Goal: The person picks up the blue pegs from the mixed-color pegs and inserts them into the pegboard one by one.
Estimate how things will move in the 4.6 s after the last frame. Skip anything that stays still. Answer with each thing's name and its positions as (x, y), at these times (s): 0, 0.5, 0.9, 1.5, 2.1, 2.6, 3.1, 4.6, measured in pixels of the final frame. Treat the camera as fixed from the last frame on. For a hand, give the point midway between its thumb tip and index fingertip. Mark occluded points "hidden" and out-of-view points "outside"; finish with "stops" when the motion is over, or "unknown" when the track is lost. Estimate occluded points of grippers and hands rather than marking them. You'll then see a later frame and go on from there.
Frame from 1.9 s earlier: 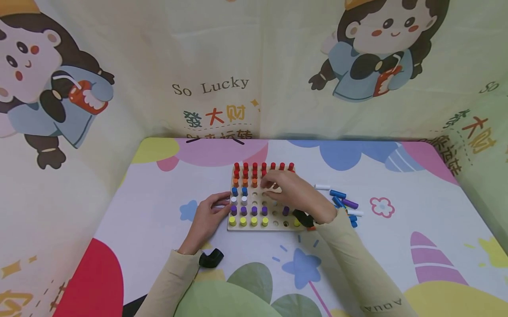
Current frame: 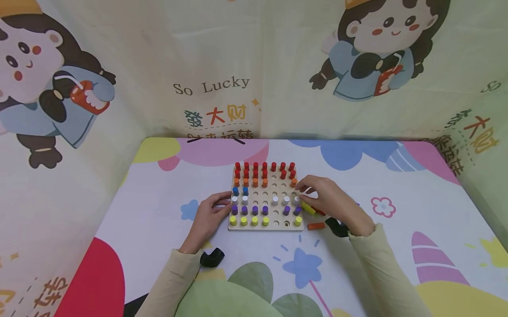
blue cylindrical peg: hidden hidden hidden hidden (330, 203) (330, 203) (328, 201) (312, 191)
right hand: (298, 197) (309, 198) (317, 200) (327, 202) (330, 207) (328, 207) (328, 205) (309, 196)

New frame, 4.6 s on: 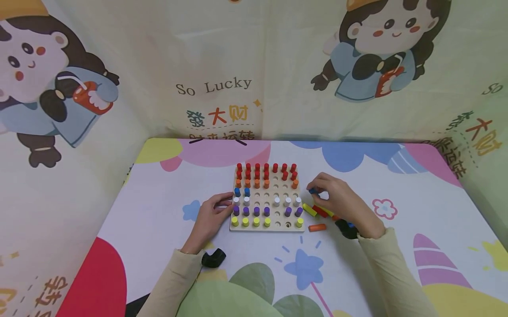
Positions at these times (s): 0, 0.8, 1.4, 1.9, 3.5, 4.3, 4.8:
blue cylindrical peg: (314, 191) (301, 186) (292, 184) (285, 183) (264, 188) (256, 190) (255, 190)
right hand: (311, 197) (298, 192) (290, 190) (283, 188) (261, 191) (254, 193) (252, 194)

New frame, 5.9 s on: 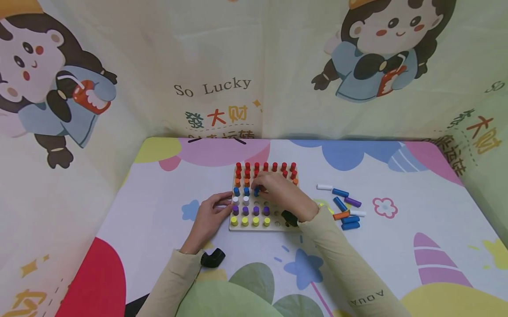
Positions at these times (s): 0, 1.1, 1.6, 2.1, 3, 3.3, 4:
right hand: (254, 195) (264, 197) (273, 198) (283, 198) (302, 199) (308, 200) (321, 200)

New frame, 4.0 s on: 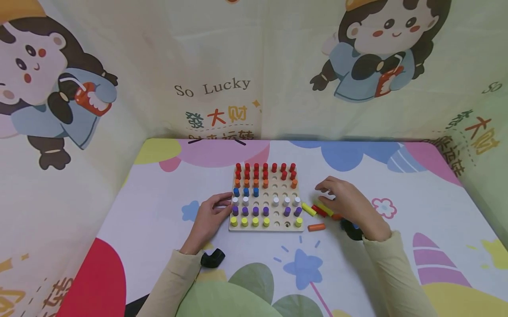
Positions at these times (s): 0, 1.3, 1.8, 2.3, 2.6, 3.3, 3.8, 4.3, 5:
blue cylindrical peg: hidden (338, 202) (336, 200) (333, 194) (329, 190) (320, 186) (309, 183) (302, 186) (290, 186)
right hand: (319, 199) (336, 206) (334, 204) (330, 198) (327, 195) (316, 193) (307, 189) (298, 190) (288, 189)

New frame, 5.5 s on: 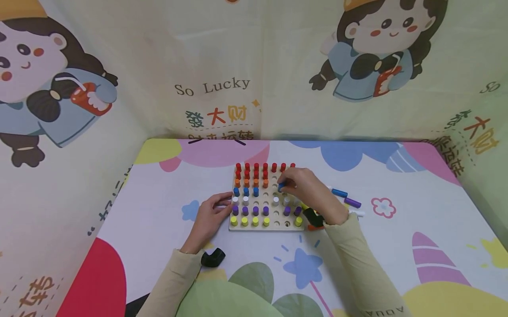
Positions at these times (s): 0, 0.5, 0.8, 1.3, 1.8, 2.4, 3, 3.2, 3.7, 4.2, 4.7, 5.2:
blue cylindrical peg: (282, 185) (274, 185) (271, 186) (267, 187) (265, 191) stops
right hand: (280, 190) (272, 189) (268, 190) (265, 193) (263, 196) (262, 197) (264, 195) (267, 194) (278, 191) (289, 191) (297, 192) (309, 193)

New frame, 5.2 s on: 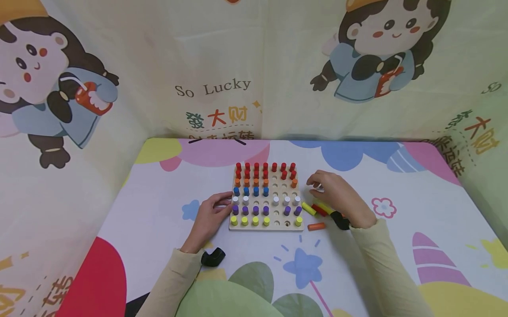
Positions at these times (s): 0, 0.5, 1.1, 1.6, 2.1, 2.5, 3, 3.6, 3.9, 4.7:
blue cylindrical peg: (340, 193) (340, 193) (340, 193) (340, 193) (338, 192) (339, 189) (336, 185) (330, 183) (326, 183) (316, 184)
right hand: (310, 193) (318, 194) (326, 194) (332, 194) (334, 194) (335, 193) (332, 189) (325, 188) (322, 188) (312, 190)

